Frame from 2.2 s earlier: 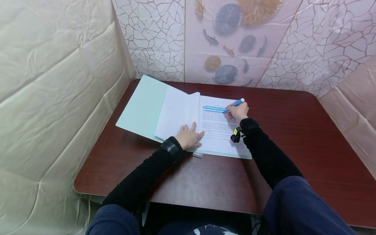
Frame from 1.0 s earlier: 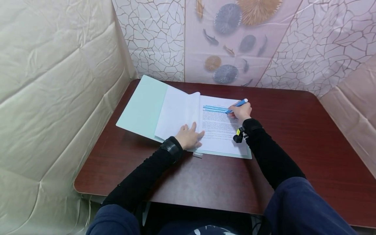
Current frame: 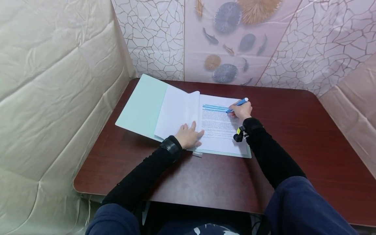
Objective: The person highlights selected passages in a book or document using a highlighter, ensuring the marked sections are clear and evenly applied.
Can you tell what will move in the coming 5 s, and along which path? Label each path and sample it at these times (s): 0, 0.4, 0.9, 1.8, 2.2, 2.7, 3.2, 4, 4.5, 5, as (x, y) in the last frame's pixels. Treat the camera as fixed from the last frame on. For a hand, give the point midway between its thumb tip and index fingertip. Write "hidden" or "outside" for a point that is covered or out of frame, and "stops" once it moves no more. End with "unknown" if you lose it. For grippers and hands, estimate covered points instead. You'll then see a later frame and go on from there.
blue highlighter: (238, 105) (239, 105) (240, 105) (242, 105) (243, 105) (247, 106) (250, 105) (258, 105) stops
right hand: (235, 106) (236, 107) (237, 107) (239, 107) (240, 107) (243, 106) (248, 104) (256, 102) stops

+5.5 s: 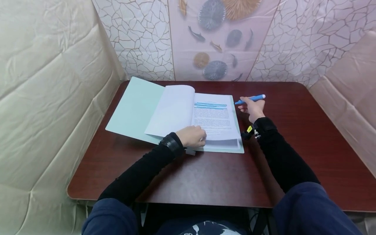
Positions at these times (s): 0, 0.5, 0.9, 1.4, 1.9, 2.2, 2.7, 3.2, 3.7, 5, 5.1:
blue highlighter: (250, 100) (254, 100) (253, 100) (251, 99) (247, 99) (246, 100) (238, 100) (228, 100) (219, 103) (206, 110) (206, 110)
left hand: (206, 142) (206, 137) (204, 136) (189, 122) (177, 128) (187, 122) (198, 132) (198, 136) (198, 136) unknown
right hand: (246, 97) (251, 97) (250, 97) (249, 96) (244, 97) (242, 97) (233, 96) (224, 98) (215, 102) (203, 110) (203, 111)

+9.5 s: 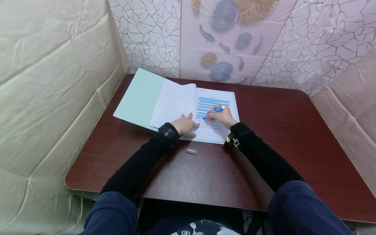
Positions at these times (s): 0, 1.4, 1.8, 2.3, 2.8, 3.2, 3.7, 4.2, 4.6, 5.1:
blue highlighter: (214, 112) (216, 112) (217, 112) (218, 112) (219, 112) (220, 112) (220, 113) (221, 112) stops
right hand: (210, 114) (212, 115) (212, 115) (213, 115) (214, 115) (215, 115) (216, 115) (217, 115) stops

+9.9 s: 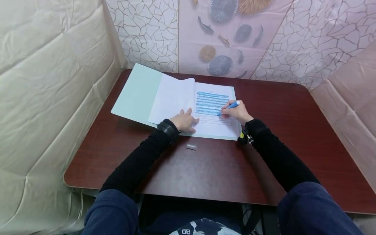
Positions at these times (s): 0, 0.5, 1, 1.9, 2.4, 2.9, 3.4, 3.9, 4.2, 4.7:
blue highlighter: (229, 108) (230, 109) (231, 108) (232, 108) (233, 108) (235, 108) (235, 109) (238, 107) (228, 103) (213, 108)
right hand: (225, 111) (226, 111) (227, 112) (228, 112) (229, 112) (231, 112) (231, 112) (231, 109) (223, 103) (209, 108)

